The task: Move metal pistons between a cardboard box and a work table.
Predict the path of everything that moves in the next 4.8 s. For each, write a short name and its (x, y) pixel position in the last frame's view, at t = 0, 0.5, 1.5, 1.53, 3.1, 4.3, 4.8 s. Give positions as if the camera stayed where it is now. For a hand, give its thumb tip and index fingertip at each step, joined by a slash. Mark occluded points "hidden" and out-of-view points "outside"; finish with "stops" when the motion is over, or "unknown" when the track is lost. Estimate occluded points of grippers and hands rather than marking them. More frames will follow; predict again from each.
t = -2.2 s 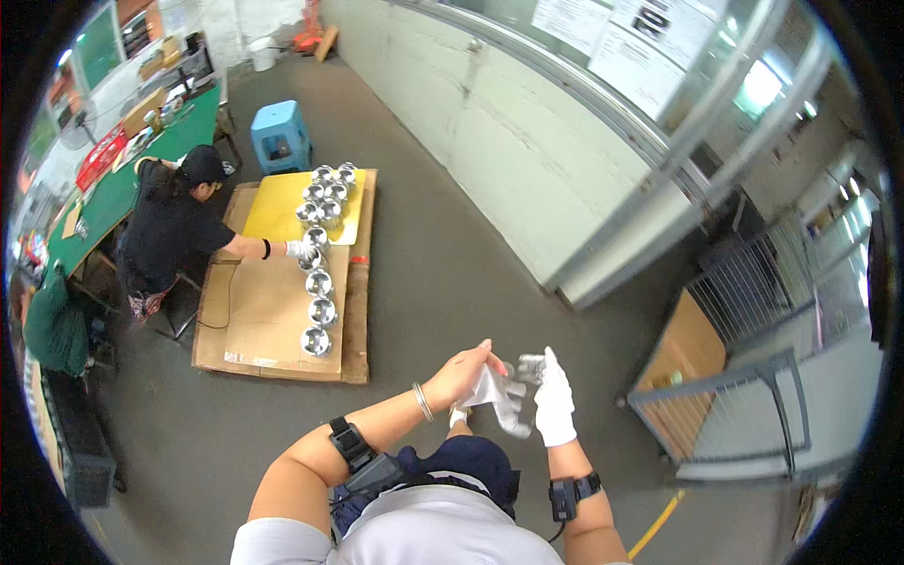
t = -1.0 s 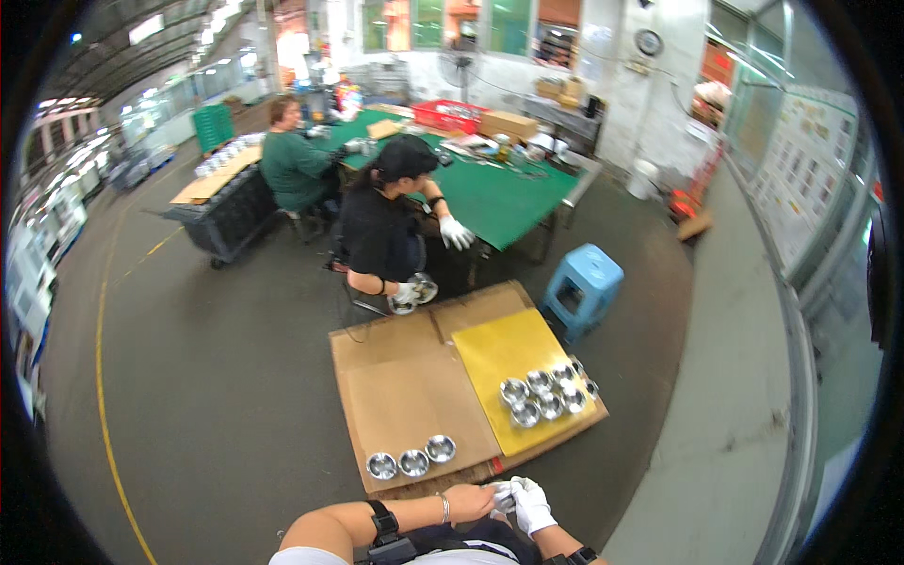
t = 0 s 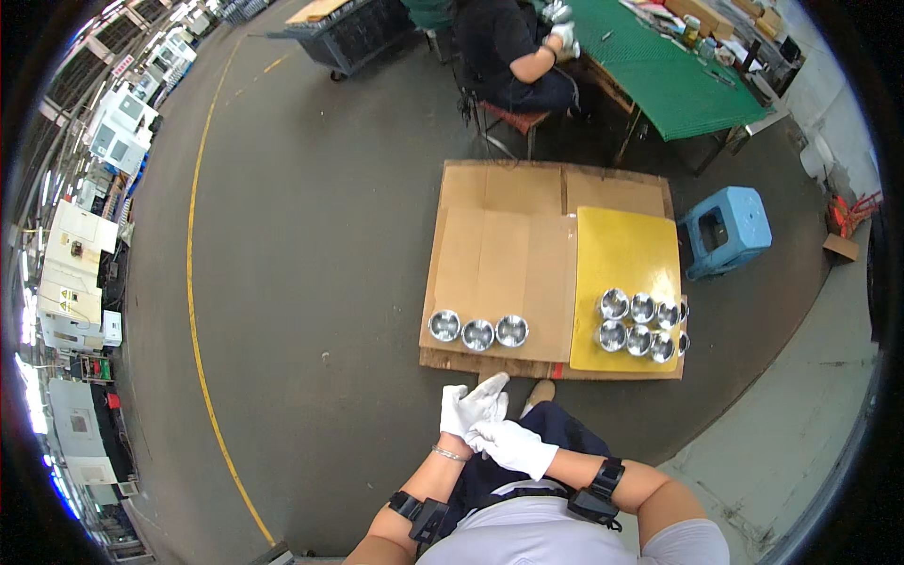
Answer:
silver metal piston: (445, 326) (445, 326) (447, 339) (447, 338) (481, 377) (564, 373) (718, 342)
silver metal piston: (479, 335) (479, 335) (472, 347) (472, 346) (549, 464) (740, 468) (789, 421)
left hand: (467, 383)/(499, 376) (450, 371)/(456, 364) (445, 331)/(449, 327) (446, 329)/(449, 326) (483, 367)/(481, 363) (554, 349)/(557, 354) (715, 320)/(714, 322)
right hand: (471, 441)/(470, 441) (437, 432)/(429, 431) (472, 339)/(474, 338) (473, 339)/(474, 338) (564, 468)/(569, 466) (748, 468)/(752, 464) (800, 414)/(793, 406)

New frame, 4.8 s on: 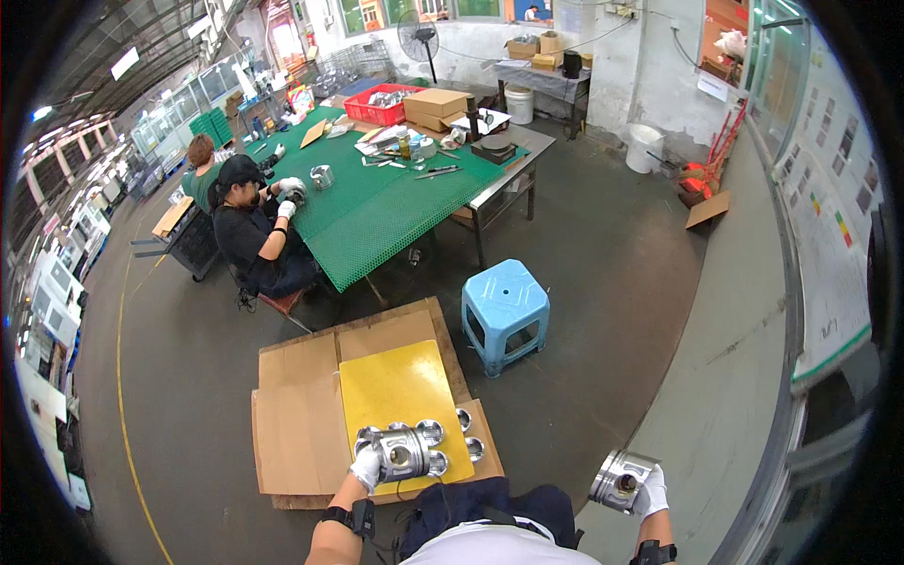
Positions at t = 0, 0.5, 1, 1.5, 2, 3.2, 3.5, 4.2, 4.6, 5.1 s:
silver metal piston: (400, 455) (440, 449) (438, 444) (451, 430) (433, 392) (369, 224) (377, 218) (370, 204) stops
silver metal piston: (623, 482) (647, 396) (589, 301) (529, 271) (444, 231) (386, 186) (388, 185) (379, 170) stops
left hand: (386, 436)/(397, 435) (425, 433)/(432, 427) (421, 440)/(422, 434) (425, 428)/(427, 422) (417, 384)/(420, 384) (360, 208)/(360, 209) (367, 199)/(355, 201) (395, 302)/(392, 306) (469, 433)/(471, 436) (445, 451)/(444, 457)
right hand: (650, 462)/(630, 459) (661, 374)/(648, 377) (593, 285)/(583, 289) (526, 255)/(528, 255) (438, 218)/(434, 221) (377, 181)/(377, 182) (379, 179)/(377, 180) (385, 239)/(375, 241) (427, 367)/(427, 372) (440, 438)/(439, 436)

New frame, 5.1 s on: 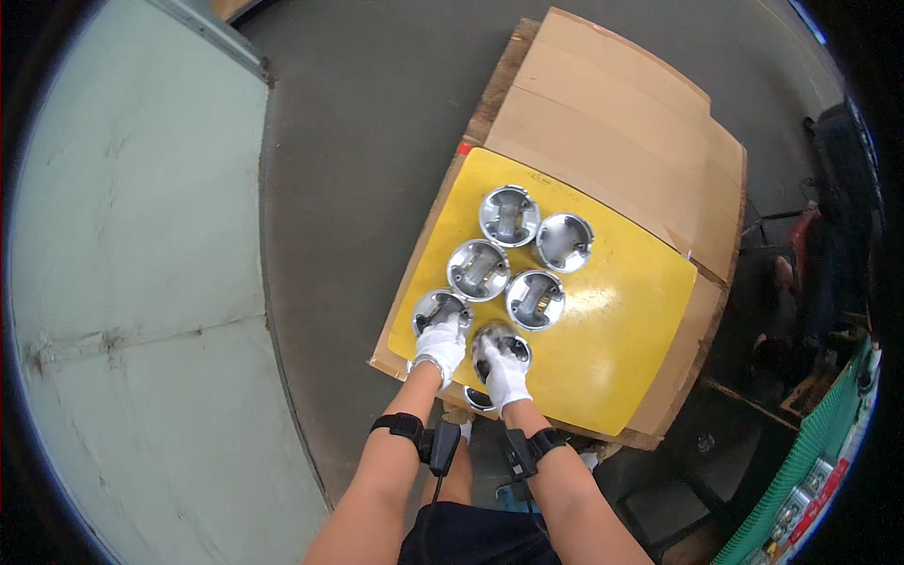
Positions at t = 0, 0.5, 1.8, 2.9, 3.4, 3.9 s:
silver metal piston: (441, 316) (438, 439) (809, 492) hidden hidden (801, 496)
silver metal piston: (500, 353) (562, 477) hidden hidden hidden (763, 562)
silver metal piston: (479, 270) (479, 270) (479, 270) (478, 269) (450, 399) (652, 459)
silver metal piston: (535, 299) (535, 299) (535, 299) (536, 298) (579, 434) (686, 558)
left hand: (458, 336)/(454, 320) (447, 432)/(447, 413) (776, 515)/(794, 493) (505, 282)/(488, 273) (464, 388)/(441, 389) (638, 474)/(628, 450)
right hand: (482, 349)/(490, 342) (537, 479)/(539, 469) (760, 553)/(770, 554) (530, 306)/(533, 289) (548, 432)/(556, 425) outside/(660, 556)

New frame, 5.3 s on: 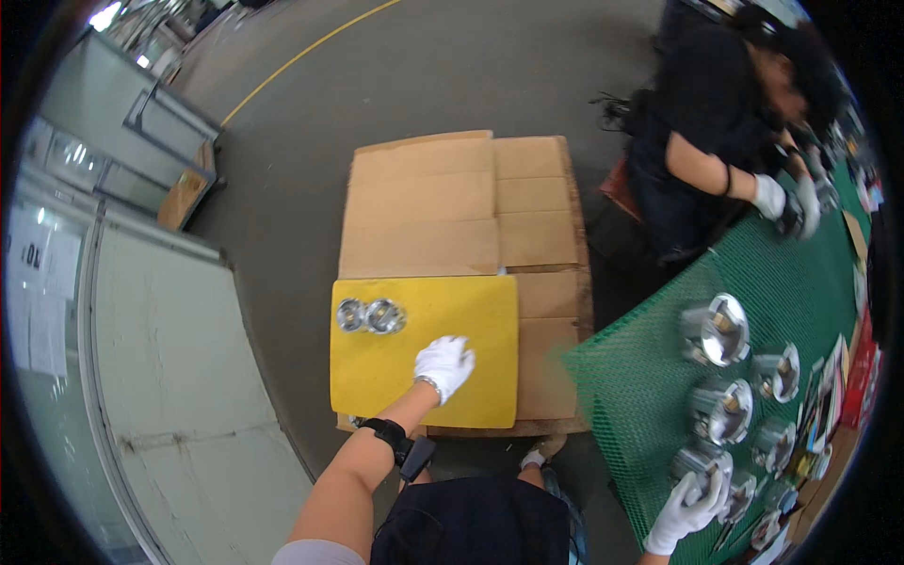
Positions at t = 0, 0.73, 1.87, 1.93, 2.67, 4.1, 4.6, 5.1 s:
silver metal piston: (350, 315) (359, 315) (414, 439) (433, 442) (736, 299) (748, 308) stops
silver metal piston: (384, 316) (393, 315) (512, 507) (528, 513) hidden (810, 373) stops
left hand: (473, 355)/(465, 340) (365, 326)/(364, 318) (411, 451)/(409, 442) (430, 457)/(426, 445) (720, 330)/(719, 306) (638, 374)/(629, 344) (643, 360)/(631, 328) (366, 440)/(374, 436)
right hand: (689, 477)/(710, 472) (399, 336)/(394, 327) (478, 526)/(494, 515) (496, 537)/(514, 525) outside (814, 388)/(817, 384) outside outside

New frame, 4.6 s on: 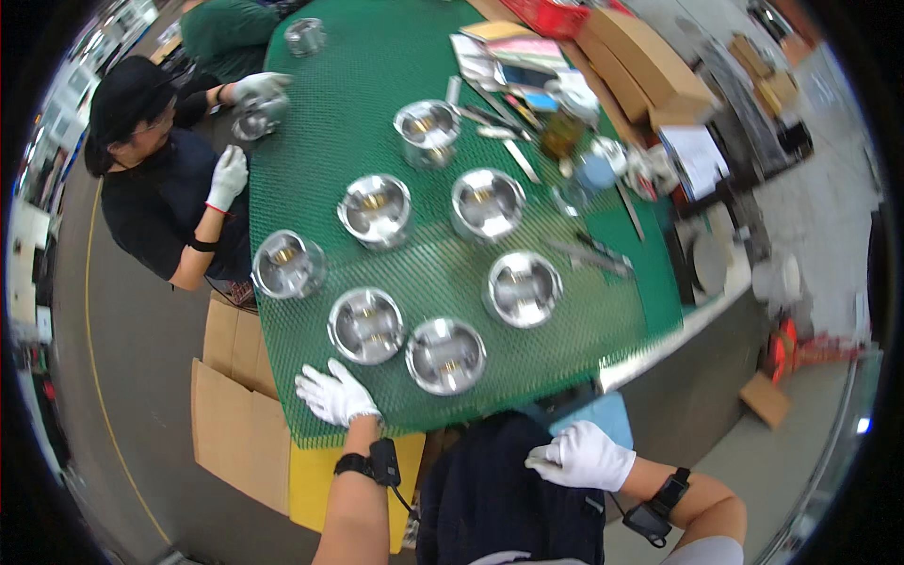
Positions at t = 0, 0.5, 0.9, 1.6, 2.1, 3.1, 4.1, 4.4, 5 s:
left hand: (333, 365)/(303, 369) (378, 562)/(383, 553) outside outside outside (518, 451)/(494, 465) (513, 446)/(505, 451) (491, 474)/(484, 472) (478, 509)/(473, 503)
right hand: (543, 465)/(543, 456) (569, 562)/(569, 545) unknown

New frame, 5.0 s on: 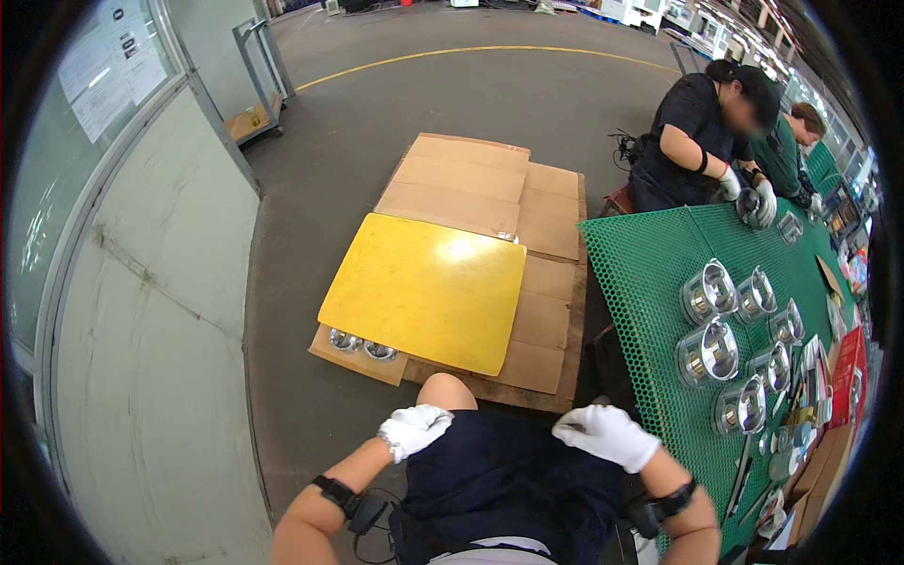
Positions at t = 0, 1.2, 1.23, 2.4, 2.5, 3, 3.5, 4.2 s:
yellow plastic sheet: (427, 291) (427, 291) (427, 291) (412, 274) (417, 266) (474, 203) (481, 214) (483, 215)
silver metal piston: hidden hidden hidden hidden hidden (485, 306) (485, 306) (472, 347)
left hand: (447, 423)/(445, 419) (426, 360)/(422, 359) (419, 360)/(415, 359) (371, 314)/(368, 313) (376, 306)/(373, 304) (451, 199)/(453, 202) (483, 222)/(483, 223) (493, 227)/(497, 231)
right hand: (561, 433)/(564, 430) (515, 369)/(518, 373) (510, 370)/(517, 374) (489, 354)/(484, 366) (497, 344)/(493, 357) (553, 227)/(542, 230) (555, 303)/(532, 306) (472, 343)/(468, 353)

